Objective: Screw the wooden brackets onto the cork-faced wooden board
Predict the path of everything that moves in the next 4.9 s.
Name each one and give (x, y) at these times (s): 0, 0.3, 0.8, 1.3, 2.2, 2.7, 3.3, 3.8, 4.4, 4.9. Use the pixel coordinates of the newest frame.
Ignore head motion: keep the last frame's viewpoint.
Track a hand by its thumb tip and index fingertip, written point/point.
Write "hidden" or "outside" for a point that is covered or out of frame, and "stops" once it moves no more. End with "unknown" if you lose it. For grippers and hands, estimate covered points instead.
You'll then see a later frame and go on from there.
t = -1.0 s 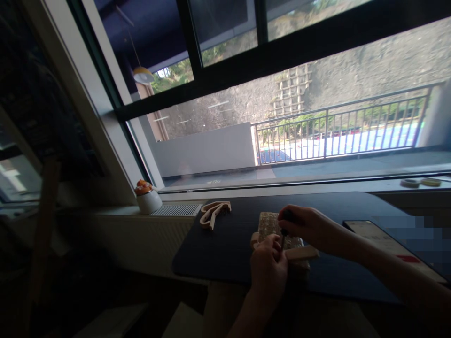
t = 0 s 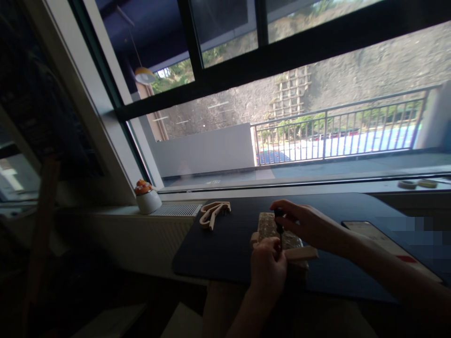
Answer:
left hand: (281, 252)/(284, 248) (280, 252)/(285, 251) (282, 251)/(286, 252) (282, 251)/(286, 253) (282, 250)/(286, 254) (281, 251)/(287, 253) (263, 269)/(277, 265) (274, 260)/(277, 246) (275, 257)/(280, 254) (278, 253)/(281, 256)
right hand: (278, 219)/(270, 210) (279, 218)/(271, 210) (279, 215)/(268, 210) (278, 214)/(267, 212) (272, 214)/(270, 212) (274, 213)/(268, 210) (269, 215)/(265, 213) (273, 212)/(267, 209) (271, 216)/(265, 210) (278, 222)/(270, 206)

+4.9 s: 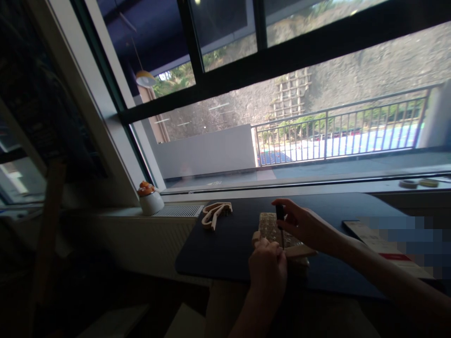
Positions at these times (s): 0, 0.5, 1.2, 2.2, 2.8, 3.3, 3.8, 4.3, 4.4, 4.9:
black-handled screwdriver: (280, 223) (319, 212) (321, 245) (321, 246) (321, 245) (321, 245) (322, 244) (293, 220) (287, 223) (286, 225)
left hand: (279, 252)/(282, 255) (266, 234)/(267, 234) (247, 239)/(247, 236) (276, 248)/(284, 245) (280, 249)/(287, 247) (282, 250)/(289, 246) (281, 249)/(288, 247) (279, 250)/(279, 235) stops
right hand: (278, 222)/(271, 206) (315, 216)/(306, 209) (305, 250)/(300, 244) (305, 250)/(304, 247) (306, 250)/(304, 247) (306, 251)/(305, 249) (312, 247)/(301, 234) (283, 208)/(284, 210) (281, 210)/(282, 214) (279, 212)/(280, 217)

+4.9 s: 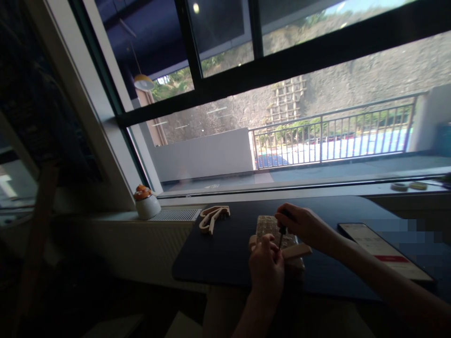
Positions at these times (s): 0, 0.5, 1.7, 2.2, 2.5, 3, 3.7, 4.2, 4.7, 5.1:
left hand: (275, 253)/(276, 240) (275, 253)/(275, 240) (275, 253)/(275, 240) (275, 253)/(276, 241) (275, 253)/(275, 241) (276, 257)/(278, 247) (281, 268)/(285, 253) (277, 264)/(283, 254) (278, 252)/(279, 250) (278, 252)/(280, 250)
right hand: (275, 215)/(277, 220) (273, 214)/(273, 218) (270, 215)/(268, 214) (271, 214)/(270, 214) (271, 215)/(268, 212) (270, 217)/(272, 218) (271, 217)/(265, 215) (273, 213)/(264, 213) stops

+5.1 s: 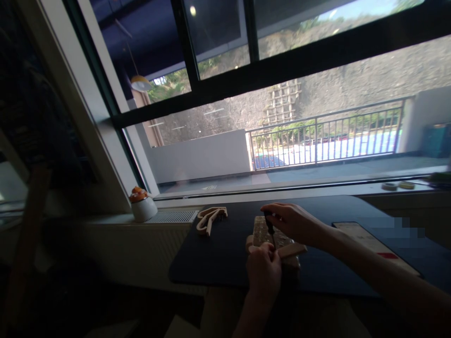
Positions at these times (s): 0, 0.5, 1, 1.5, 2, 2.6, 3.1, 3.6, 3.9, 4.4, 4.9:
left hand: (274, 252)/(277, 250) (274, 252)/(276, 250) (273, 252)/(276, 250) (274, 252)/(276, 250) (274, 253)/(277, 251) (275, 259)/(272, 248) stops
right hand: (270, 216)/(260, 211) (270, 217)/(262, 213) (271, 217)/(262, 212) (270, 218)/(262, 214) (269, 222)/(262, 220) (266, 220)/(260, 214) (267, 219)/(260, 211) (268, 216)/(261, 211) (267, 217)/(267, 214) (270, 217)/(260, 210) (267, 217)/(258, 211)

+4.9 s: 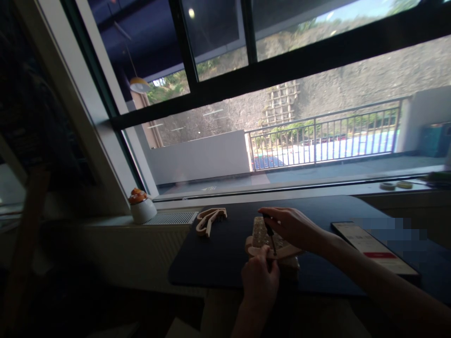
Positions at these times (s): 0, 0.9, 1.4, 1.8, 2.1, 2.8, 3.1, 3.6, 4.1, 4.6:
right hand: (266, 218)/(257, 211) (267, 219)/(263, 213) (270, 216)/(263, 212) (269, 218)/(262, 214) (270, 217)/(267, 215) (276, 220)/(265, 213) (272, 219)/(268, 216) (274, 219)/(262, 215) (272, 220)/(265, 218) (271, 219)/(268, 216)

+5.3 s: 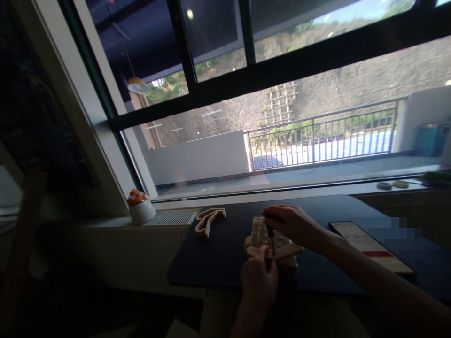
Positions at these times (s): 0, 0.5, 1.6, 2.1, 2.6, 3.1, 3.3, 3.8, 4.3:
black-handled screwdriver: (271, 231) (271, 230) (269, 217) (270, 218) (270, 219) (271, 219) (270, 220) (269, 220) (256, 213)
curved wooden bracket: (278, 253) (277, 253) (274, 241) (274, 242) (274, 241) (280, 238) stops
small dark screw: (273, 254) (274, 254) (273, 241) (272, 242) (273, 242) hidden hidden hidden hidden
left hand: (272, 261)/(268, 247) (276, 269)/(269, 248) (258, 249)/(252, 232) (256, 247)/(253, 234) (250, 247)/(248, 235) (274, 258)/(275, 242) stops
right hand: (266, 220)/(261, 217) (270, 218)/(265, 213) (268, 214)/(261, 202) (267, 214)/(262, 201) (268, 211)/(262, 204) (268, 208)/(266, 205) (265, 209)/(264, 206) (263, 208)/(261, 206) (254, 212)/(253, 211)

